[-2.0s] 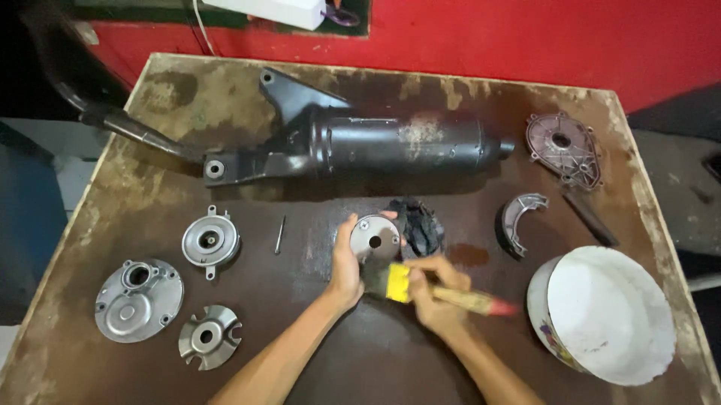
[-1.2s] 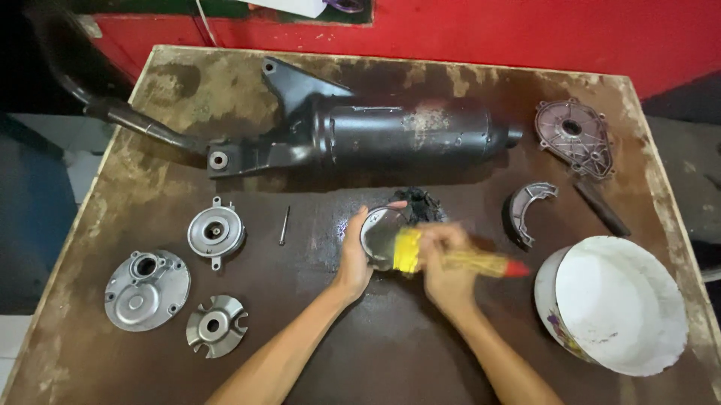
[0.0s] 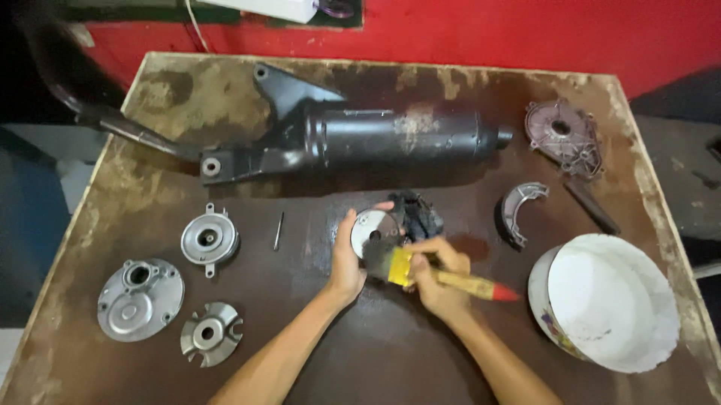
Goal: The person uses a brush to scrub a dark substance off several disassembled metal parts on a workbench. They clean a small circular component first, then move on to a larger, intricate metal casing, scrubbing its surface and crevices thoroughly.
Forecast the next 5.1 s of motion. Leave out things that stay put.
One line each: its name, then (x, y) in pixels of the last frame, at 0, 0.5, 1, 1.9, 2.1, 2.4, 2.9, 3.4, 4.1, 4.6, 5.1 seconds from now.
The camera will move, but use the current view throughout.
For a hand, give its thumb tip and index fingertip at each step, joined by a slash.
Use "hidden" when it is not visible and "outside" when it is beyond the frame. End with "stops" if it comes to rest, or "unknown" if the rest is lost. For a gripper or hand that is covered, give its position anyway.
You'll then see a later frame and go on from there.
paintbrush with yellow band and red tip: (433, 275) (433, 280) (423, 279) (448, 243) (429, 271) (444, 241) (438, 249) (448, 245) (434, 267) (433, 271) (440, 264)
left hand: (350, 208)/(391, 203) (349, 206)/(392, 201) (352, 207)/(392, 197) (366, 210)/(399, 199) (364, 207)/(397, 194) (361, 205)/(398, 195) (357, 206)/(397, 196) (361, 207)/(402, 196) (354, 208)/(393, 196) (347, 209)/(388, 199) (347, 206)/(390, 197)
right hand: (428, 242)/(424, 242) (420, 249)/(421, 253) (409, 251)/(412, 248) (428, 228)/(429, 227) (404, 246)/(406, 244) (418, 231)/(420, 228) (412, 235)/(411, 233) (417, 234)/(416, 238) (401, 251)/(399, 249) (397, 260)/(397, 259) (402, 251)/(402, 252)

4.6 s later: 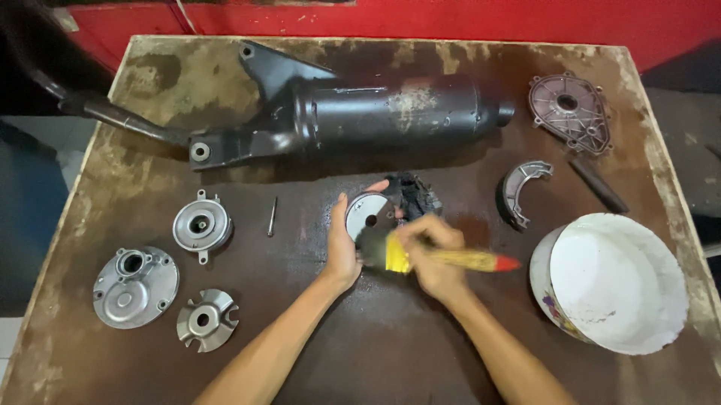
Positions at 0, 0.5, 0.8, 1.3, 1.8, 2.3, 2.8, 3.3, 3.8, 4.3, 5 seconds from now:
paintbrush with yellow band and red tip: (431, 255) (439, 247) (448, 233) (442, 233) (442, 236) (440, 235) (437, 247) (433, 250) (436, 253) (427, 258) (426, 253)
right hand: (394, 244)/(394, 243) (399, 235)/(399, 236) (415, 218)/(414, 226) (413, 217)/(409, 222) (407, 223)/(405, 226) (403, 223)/(402, 222) (398, 231)/(401, 232) (395, 240)/(394, 238) (401, 242)/(399, 244) (391, 240)/(394, 236) (419, 218)/(420, 218)

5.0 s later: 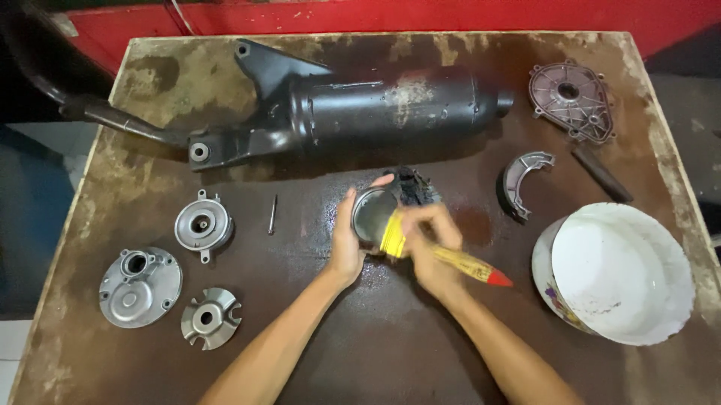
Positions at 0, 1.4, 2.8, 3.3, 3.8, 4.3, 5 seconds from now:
paintbrush with yellow band and red tip: (427, 247) (428, 248) (664, 268) (456, 250) (431, 248) (433, 252) (425, 250)
right hand: (420, 213)/(420, 213) (417, 214)/(419, 211) (630, 259)/(623, 263) (415, 234)/(412, 228) (403, 224)/(404, 219) stops

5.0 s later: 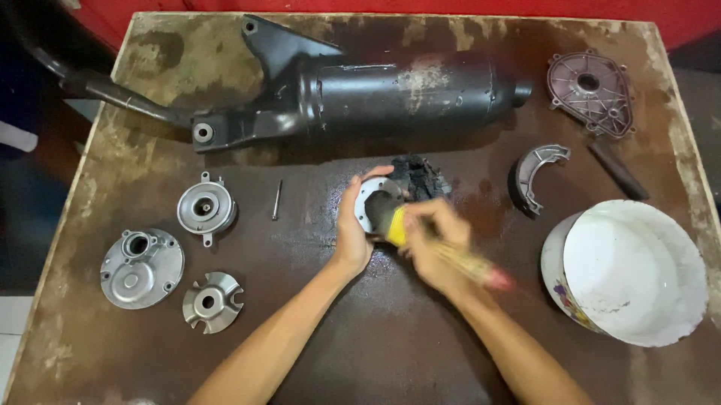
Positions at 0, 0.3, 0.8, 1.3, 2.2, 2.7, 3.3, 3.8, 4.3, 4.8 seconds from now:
paintbrush with yellow band and red tip: (431, 242) (435, 248) (434, 248) (433, 250) (450, 235) (449, 238) (438, 244) (443, 244) (436, 244) (436, 239)
small round metal hub with bolt holes: (380, 206) (376, 207) (373, 204) (375, 208) (371, 206) (369, 206) (367, 202) (366, 201) (363, 199) (381, 210)
left hand: (353, 179)/(393, 173) (348, 181)/(389, 173) (347, 178)/(384, 169) (346, 180)/(386, 171) (340, 180)/(382, 169) (338, 181)/(381, 174) (336, 178)/(380, 167) (337, 179)/(375, 165) (335, 178)/(369, 157) (359, 174)/(391, 158)
right hand: (408, 216)/(408, 212) (405, 225)/(405, 223) (402, 227)/(402, 224) (406, 226)/(404, 224) (431, 207)/(428, 210) (428, 212)/(425, 212) (408, 224)/(408, 227) (416, 216)/(420, 222) (404, 221)/(405, 223) (416, 212)/(417, 214)

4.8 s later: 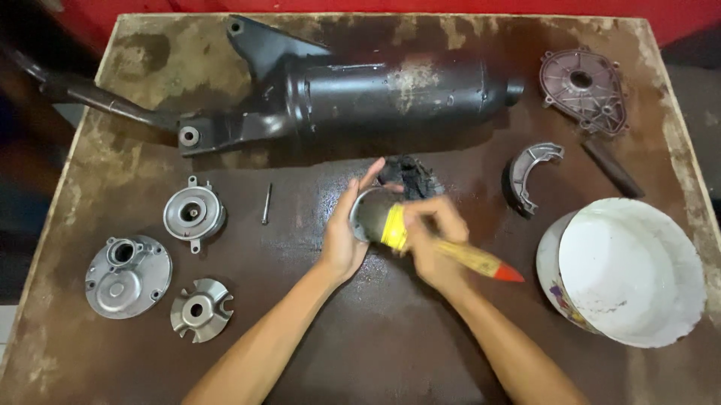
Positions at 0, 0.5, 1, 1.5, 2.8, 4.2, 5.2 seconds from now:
paintbrush with yellow band and red tip: (430, 243) (427, 244) (433, 238) (444, 232) (432, 234) (424, 243) (431, 244)
small round metal hub with bolt holes: (374, 214) (374, 214) (372, 213) (365, 213) (349, 212) (366, 210) (365, 199)
left hand: (351, 178)/(383, 161) (350, 180)/(378, 160) (347, 179)/(379, 160) (337, 179)/(370, 159) (314, 184)/(358, 172) (313, 177)/(371, 174) (306, 175)/(365, 172)
right hand: (410, 216)/(411, 218) (402, 219)/(406, 221) (404, 215)/(406, 213) (419, 206)/(416, 206) (408, 206)/(406, 204) (397, 220)/(398, 216) (403, 220)/(403, 220)

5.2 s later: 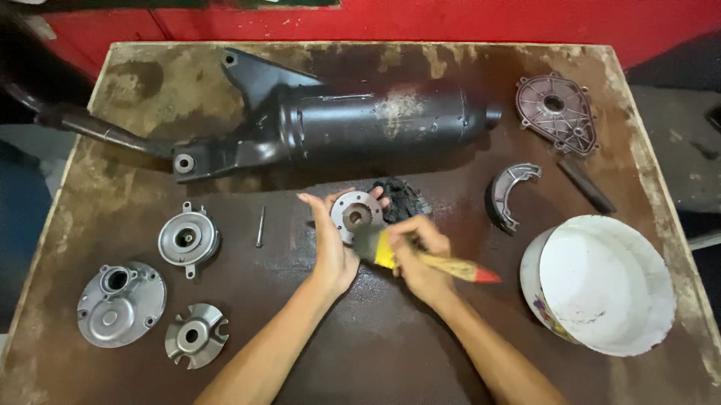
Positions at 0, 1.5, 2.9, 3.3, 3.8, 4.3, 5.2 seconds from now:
paintbrush with yellow band and red tip: (420, 259) (411, 265) (420, 258) (421, 253) (446, 284) outside outside
small round metal hub with bolt holes: (356, 217) (354, 231) (364, 244) (363, 256) (357, 248) (332, 224) (332, 224)
ribbed metal gear casing: (557, 113) (557, 113) (557, 113) (557, 113) (557, 113) (557, 113) (590, 94)
left hand: (299, 196)/(356, 191) (323, 201)/(356, 180) (373, 210)/(380, 211) (379, 237)/(381, 213) (361, 283)/(373, 216) (578, 161)/(557, 140) (574, 80)/(559, 77)
right hand: (393, 236)/(393, 236) (379, 246)/(379, 247) (393, 236)/(394, 232) (394, 238)/(393, 238) (412, 259)/(414, 253) (680, 155)/(678, 155) (716, 106)/(698, 103)

